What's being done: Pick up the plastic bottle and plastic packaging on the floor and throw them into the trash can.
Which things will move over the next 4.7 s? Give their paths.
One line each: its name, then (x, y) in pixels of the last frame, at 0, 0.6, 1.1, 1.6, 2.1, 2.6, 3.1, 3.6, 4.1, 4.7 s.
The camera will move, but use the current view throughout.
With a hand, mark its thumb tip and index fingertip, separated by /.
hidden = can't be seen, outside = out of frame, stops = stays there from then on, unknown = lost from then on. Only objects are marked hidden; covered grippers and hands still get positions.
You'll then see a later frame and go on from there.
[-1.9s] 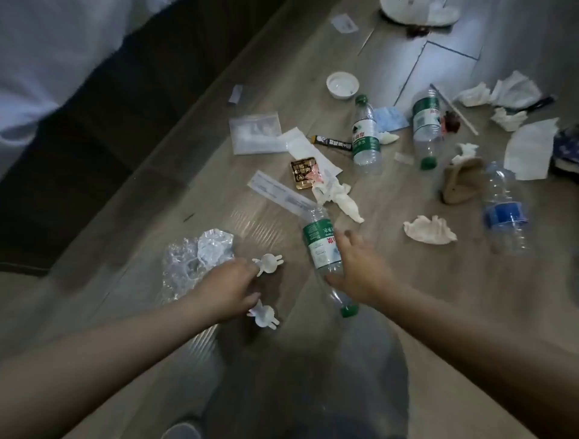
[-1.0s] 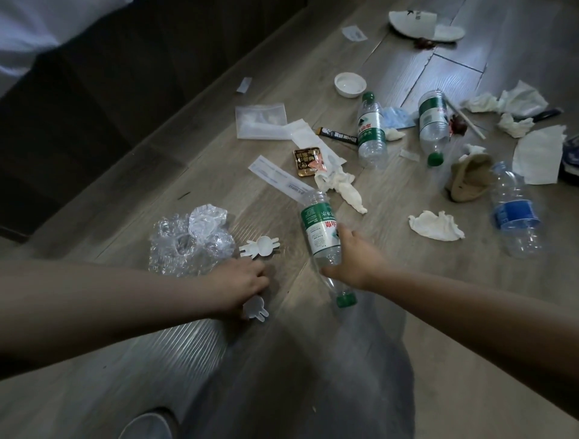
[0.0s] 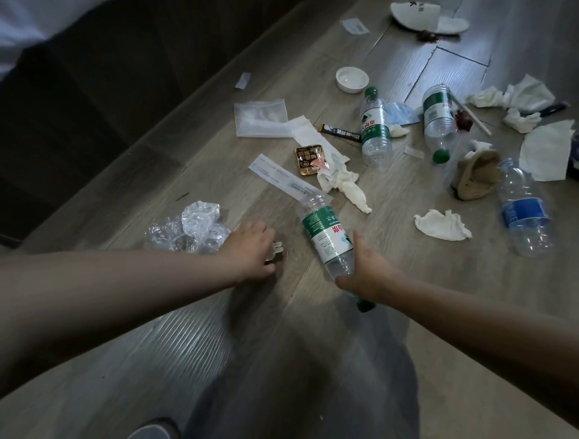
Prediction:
clear plastic bottle with green label: (334, 246) (332, 248) (322, 246) (327, 247) (344, 240) (362, 235) (358, 233) (358, 232) (360, 236) (362, 238)
crumpled clear plastic packaging: (189, 231) (189, 231) (192, 237) (218, 230) (248, 224) (294, 213) (300, 209) (301, 208) (296, 219) (289, 240)
left hand: (277, 262)/(273, 236) (250, 241)/(247, 223) (221, 259)/(186, 213) (242, 254)/(221, 203) (262, 249)/(243, 196) (289, 239)/(303, 172) (298, 236)/(302, 174) (299, 232)/(294, 181) (297, 230)/(283, 201) (284, 257)/(274, 222)
right hand: (335, 278)/(354, 226) (332, 280)/(351, 225) (321, 276)/(344, 221) (326, 277)/(349, 225) (342, 269)/(369, 220) (357, 262)/(382, 219) (347, 263)/(371, 218) (344, 256)/(371, 220) (343, 261)/(369, 236) (345, 261)/(373, 233)

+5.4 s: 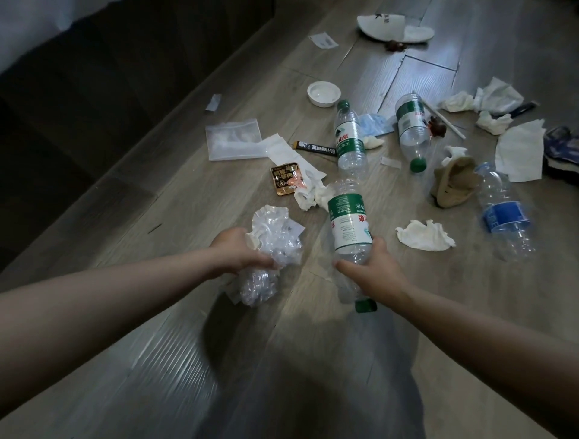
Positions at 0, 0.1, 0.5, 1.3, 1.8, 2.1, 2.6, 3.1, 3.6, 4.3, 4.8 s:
clear plastic bottle with green label: (352, 241) (354, 235) (400, 230) hidden hidden hidden hidden hidden hidden hidden hidden
crumpled clear plastic packaging: (269, 252) (269, 249) (253, 246) hidden hidden hidden hidden hidden hidden hidden hidden
left hand: (281, 265)/(259, 251) (284, 257)/(264, 240) (287, 205)/(246, 211) unknown
right hand: (333, 262)/(362, 239) (336, 253)/(364, 233) (394, 208)/(420, 202) unknown

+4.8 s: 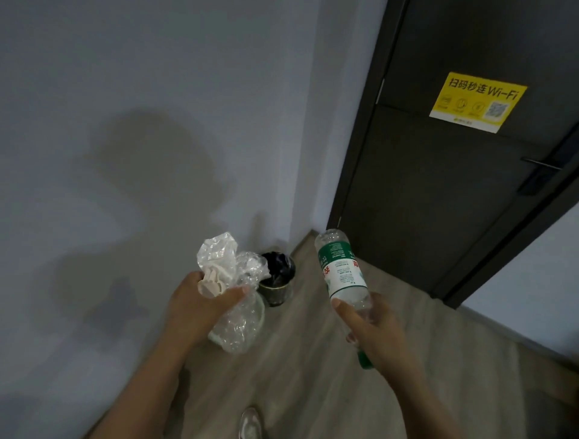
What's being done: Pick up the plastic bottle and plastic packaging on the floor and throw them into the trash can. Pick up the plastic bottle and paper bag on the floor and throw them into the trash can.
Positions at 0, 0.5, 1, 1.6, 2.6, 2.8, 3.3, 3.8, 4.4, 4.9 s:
clear plastic bottle with green label: (346, 286) (321, 242) (294, 226) (278, 272) (273, 309) (257, 318) (232, 329) (232, 329) (232, 329) hidden
crumpled clear plastic packaging: (233, 284) (238, 239) (232, 246) (232, 309) (238, 316) (238, 316) (238, 316) (238, 316) hidden hidden
left hand: (249, 286)/(223, 286) (252, 210)/(233, 216) (252, 206)/(233, 215) (242, 272)/(221, 283) (234, 305)/(228, 306) (229, 308)/(222, 310) (213, 297)/(203, 298) (228, 250)/(212, 252) (244, 292)/(212, 303) unknown
right hand: (335, 300)/(350, 301) (306, 216)/(320, 217) (294, 193)/(301, 193) (270, 239)/(278, 237) (257, 279)/(265, 275) (245, 287)/(250, 281) (241, 279)/(243, 273) (245, 233)/(234, 231) (238, 255)/(210, 260) outside

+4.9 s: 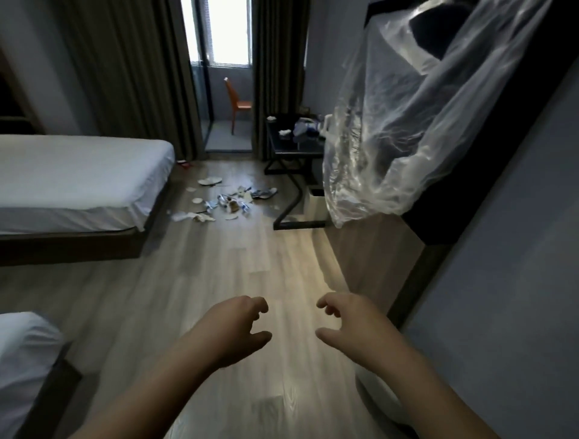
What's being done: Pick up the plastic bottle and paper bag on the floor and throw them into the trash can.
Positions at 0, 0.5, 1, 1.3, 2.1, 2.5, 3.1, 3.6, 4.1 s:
left hand: (276, 329)/(273, 304) (221, 246)/(220, 235) (213, 188)/(210, 183) (198, 167)/(196, 165) (204, 134)/(203, 133) (209, 129)/(208, 129) (212, 123)/(212, 124) (225, 135)/(224, 136) (229, 173)/(227, 174)
right hand: (312, 327)/(311, 298) (246, 239)/(245, 226) (234, 183)/(232, 176) (217, 164)/(218, 159) (219, 135)/(220, 134) (224, 132)/(225, 130) (224, 126)/(226, 127) (240, 136)/(241, 137) (242, 169)/(243, 170)

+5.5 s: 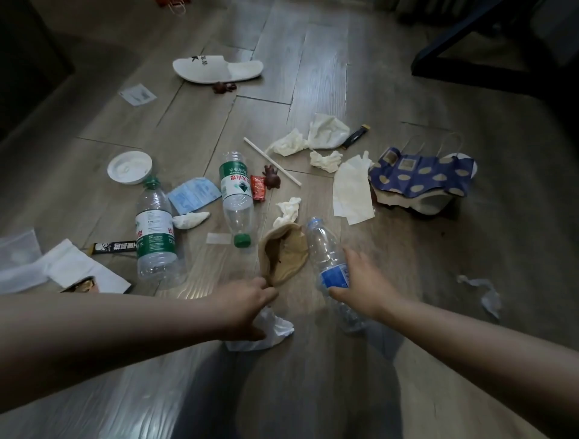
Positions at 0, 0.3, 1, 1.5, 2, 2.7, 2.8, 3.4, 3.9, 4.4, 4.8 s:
clear plastic bottle with blue label: (334, 272) (335, 273) (346, 266) (343, 264) (341, 260) (345, 264) (346, 262) (347, 249) (405, 254) hidden hidden
brown paper bag: (283, 253) (283, 253) (283, 253) (293, 253) (289, 252) (285, 252) (285, 252) (283, 246) (224, 132) hidden hidden
left hand: (267, 332)/(278, 294) (270, 340)/(287, 306) (290, 247)/(288, 220) (294, 267)/(285, 226) (295, 273)/(282, 210) (289, 274)/(275, 223) (289, 275)/(275, 223) (293, 264)/(272, 229) (272, 168)/(186, 148) unknown
right hand: (326, 286)/(339, 246) (324, 288)/(342, 239) (336, 283)/(354, 244) (333, 279)/(354, 235) (324, 274)/(350, 231) (331, 278)/(355, 238) (332, 278)/(354, 238) (328, 255)/(355, 218) (368, 234)/(452, 181) unknown

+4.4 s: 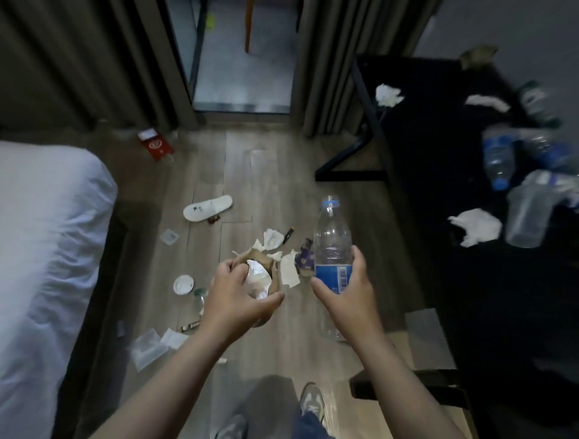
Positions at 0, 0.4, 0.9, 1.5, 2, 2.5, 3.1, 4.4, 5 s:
clear plastic bottle with blue label: (333, 270) outside hidden hidden hidden hidden hidden hidden hidden
brown paper bag: (260, 276) (397, 307) hidden hidden hidden hidden hidden hidden hidden
left hand: (282, 295)/(256, 289) (453, 396)/(393, 279) unknown
right hand: (309, 278)/(353, 242) outside unknown

